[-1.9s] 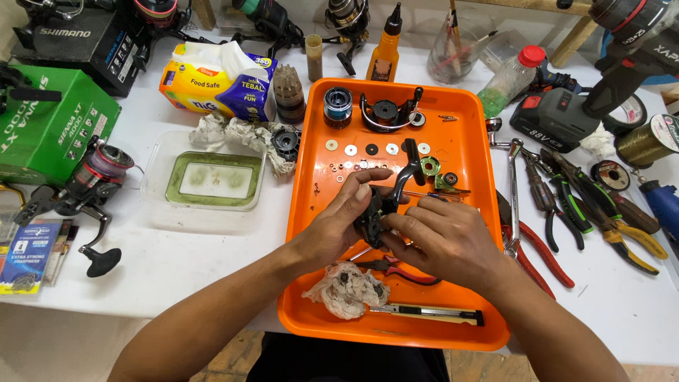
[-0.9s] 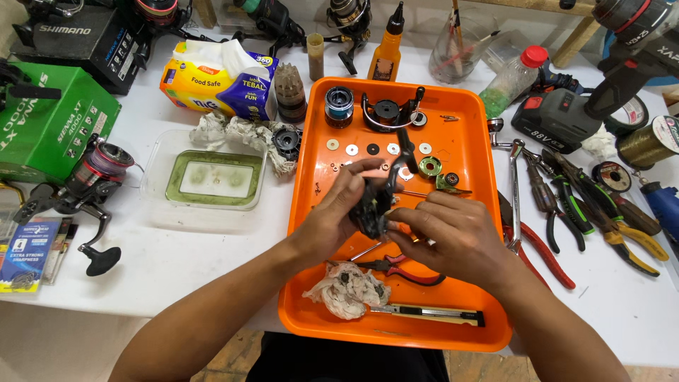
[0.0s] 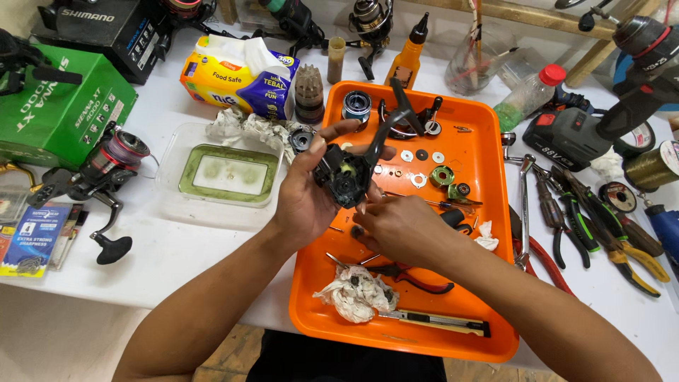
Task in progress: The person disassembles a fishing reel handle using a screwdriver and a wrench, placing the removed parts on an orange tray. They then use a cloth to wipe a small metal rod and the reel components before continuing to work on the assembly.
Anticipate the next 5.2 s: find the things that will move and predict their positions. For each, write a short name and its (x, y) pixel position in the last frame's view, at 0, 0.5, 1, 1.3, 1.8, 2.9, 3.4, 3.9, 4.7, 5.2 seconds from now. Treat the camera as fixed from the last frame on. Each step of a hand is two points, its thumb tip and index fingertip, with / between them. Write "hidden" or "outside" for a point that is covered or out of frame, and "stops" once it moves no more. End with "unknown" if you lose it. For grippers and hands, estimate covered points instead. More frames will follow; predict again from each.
black fishing reel body: (346, 176) (362, 199) (377, 211) (381, 214) (384, 193) (384, 209) (385, 217) (362, 175) (358, 159) (345, 156)
left hand: (319, 145)/(356, 122) (343, 161)/(389, 146) (361, 171)/(406, 162) (365, 176)/(408, 168) (376, 206)/(393, 163) (374, 176)/(403, 186) (379, 184)/(408, 188) (341, 153)/(370, 139) (339, 138)/(360, 123) (320, 135)/(345, 117)
right hand: (361, 237)/(371, 225) (452, 182)/(425, 179) (458, 185)/(433, 175) (461, 185)/(437, 178) (459, 194)/(446, 172) (456, 187)/(443, 165) (455, 183)/(444, 159) (512, 148)/(503, 139) (507, 128)/(493, 122) (468, 144)/(467, 143)

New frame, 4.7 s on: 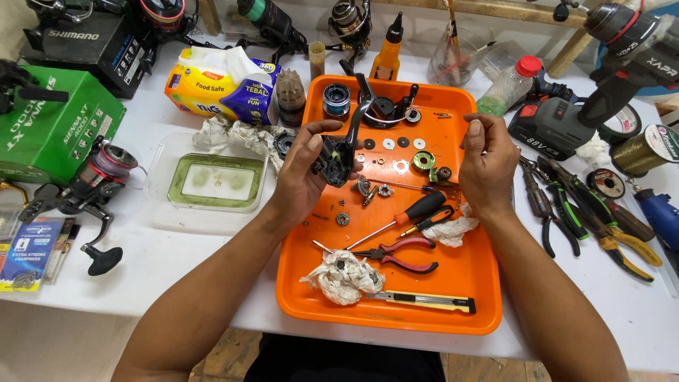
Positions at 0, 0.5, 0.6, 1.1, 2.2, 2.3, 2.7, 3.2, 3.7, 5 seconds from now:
black fishing reel body: (335, 160) (321, 158) (319, 156) (322, 141) (334, 141) (334, 145) (341, 152) (342, 157) (341, 155) (341, 168)
left hand: (313, 141)/(336, 124) (293, 139)/(320, 120) (292, 138)/(319, 118) (295, 126)/(322, 108) (315, 134)/(337, 118) (316, 135)/(337, 118) (322, 142)/(342, 118) (324, 145)/(343, 117) (323, 144)/(346, 119) (318, 156)/(359, 128)
right hand: (481, 121)/(469, 117) (445, 139)/(445, 138) (432, 150)/(436, 148) (427, 169)/(425, 167) (491, 160)/(488, 152) (512, 158)/(516, 152) (506, 187)/(503, 181) (552, 191)/(550, 179) (513, 226)/(504, 219) (569, 185)/(566, 184)

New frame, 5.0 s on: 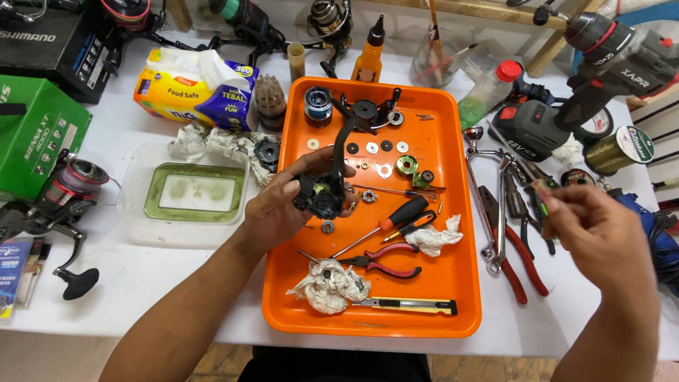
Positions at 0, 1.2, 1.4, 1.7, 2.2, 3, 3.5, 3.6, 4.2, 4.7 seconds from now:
black fishing reel body: (321, 195) (310, 204) (310, 207) (310, 207) (308, 208) (310, 209) stops
thin screwdriver with dark red handle: (541, 191) (406, 179) (403, 185) (401, 191) (398, 183) (400, 191) (398, 187) stops
left hand: (297, 186)/(339, 150) (286, 162)/(346, 177) (291, 169)/(349, 178) (295, 177)/(349, 177) (295, 178)/(349, 178) (297, 178)/(350, 174) (304, 186)/(354, 183) (303, 186)/(354, 183) (299, 192)/(354, 184) (296, 188)/(351, 180)
right hand: (545, 202)/(542, 198) (419, 181)/(411, 172) (411, 187)/(405, 177) (411, 194)/(402, 181) (411, 184)/(400, 176) (410, 193)/(401, 182) (407, 187)/(395, 179) (405, 185)/(393, 177) (407, 180)/(390, 175) (407, 178)/(389, 175)

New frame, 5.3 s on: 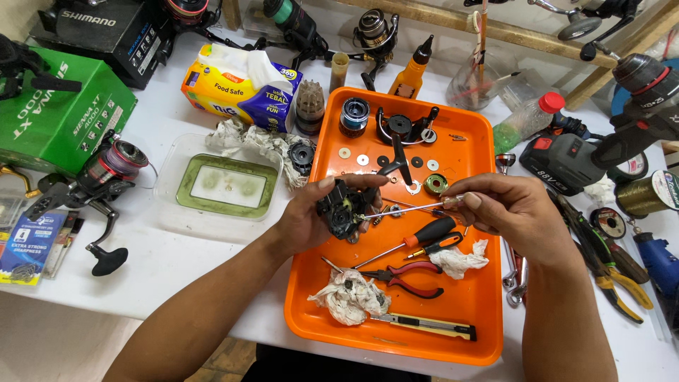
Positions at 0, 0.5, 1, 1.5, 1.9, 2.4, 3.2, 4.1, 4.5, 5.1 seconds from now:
black fishing reel body: (346, 210) (346, 196) (366, 213) (376, 236) (378, 243) (383, 250) (365, 250) stops
thin screwdriver with dark red handle: (446, 203) (488, 185) (506, 166) (511, 171) (498, 175) (483, 177) (458, 173) (447, 173) (437, 180) (423, 176)
small crumpled tissue wad: hidden hidden hidden hidden hidden hidden hidden (276, 131) (343, 172) (352, 169)
left hand: (330, 180)/(383, 181) (329, 175)/(363, 159) (364, 191)/(385, 168) (384, 227)/(402, 211) (387, 228)/(403, 224) (403, 250)/(406, 222) (283, 145)/(273, 123) (263, 116)/(264, 118) (331, 156)/(330, 156) (346, 186)/(352, 154)
right hand: (466, 196)/(448, 193) (513, 183)/(494, 175) (532, 168)/(510, 156) (537, 174)/(513, 162) (522, 175)/(498, 164) (508, 178)/(483, 168) (477, 171)/(456, 167) (472, 176)/(451, 164) (454, 183)/(438, 169) (431, 187)/(423, 167)

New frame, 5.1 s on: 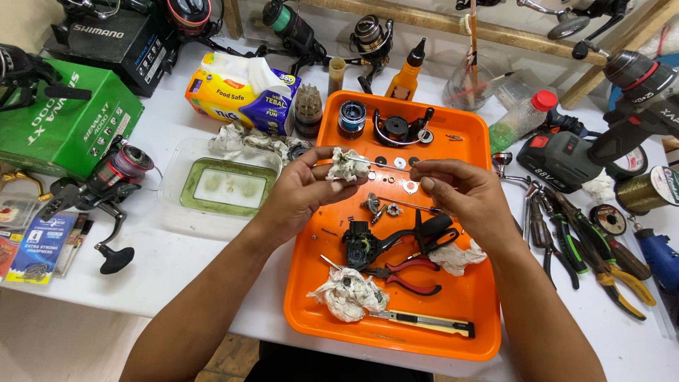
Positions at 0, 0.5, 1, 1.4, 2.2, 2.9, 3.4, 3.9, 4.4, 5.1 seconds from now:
thin screwdriver with dark red handle: (416, 173) (420, 184) (450, 175) (456, 178) (487, 151) (444, 224) (431, 232) (428, 237) (412, 252) (394, 263)
small crumpled tissue wad: (347, 167) (343, 175) (328, 158) (334, 166) (349, 188) (353, 193) (361, 204) stops
left hand: (341, 183)/(347, 153) (349, 181)/(348, 166) (333, 168)/(330, 148) (338, 178)/(335, 158) (349, 194)/(357, 184) (354, 199)/(357, 189) (357, 211)/(365, 199) (354, 211)/(357, 203) stops
right hand: (424, 183)/(416, 164) (425, 193)/(416, 183) (465, 186)/(453, 174) (472, 177)/(455, 172) (498, 160)/(492, 150) (446, 229)/(441, 216) (433, 238)/(431, 226) (428, 240)/(431, 232) (416, 260)/(419, 253) (399, 276)/(408, 280)

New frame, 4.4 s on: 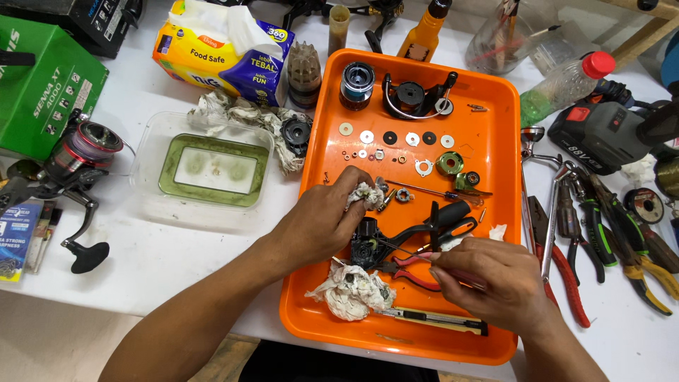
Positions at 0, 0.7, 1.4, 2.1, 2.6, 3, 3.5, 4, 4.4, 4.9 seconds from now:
thin screwdriver with dark red handle: (428, 260) (406, 274) (433, 249) (434, 230) (457, 221) (471, 212) (466, 209) (464, 232) (452, 234) (451, 236)
small crumpled tissue wad: (367, 194) (368, 197) (368, 197) (367, 196) (366, 192) (376, 202) (378, 208) (371, 195) stops
left hand: (359, 204)/(365, 194) (365, 206)/(367, 197) (362, 206)/(371, 191) (361, 204)/(370, 189) (361, 203)/(369, 185) (370, 212)/(382, 188) (372, 213)/(385, 198) (363, 201)/(375, 190) (367, 209)/(376, 191) (367, 207)/(377, 190)
right hand: (432, 269)/(436, 262) (411, 290)/(423, 296) (439, 256)/(433, 249) (442, 234)/(431, 225) (465, 225)/(456, 215) (484, 211)/(472, 202) (489, 200)/(471, 202) (475, 241)/(480, 228) (453, 239)/(453, 230) (454, 236)/(450, 228)

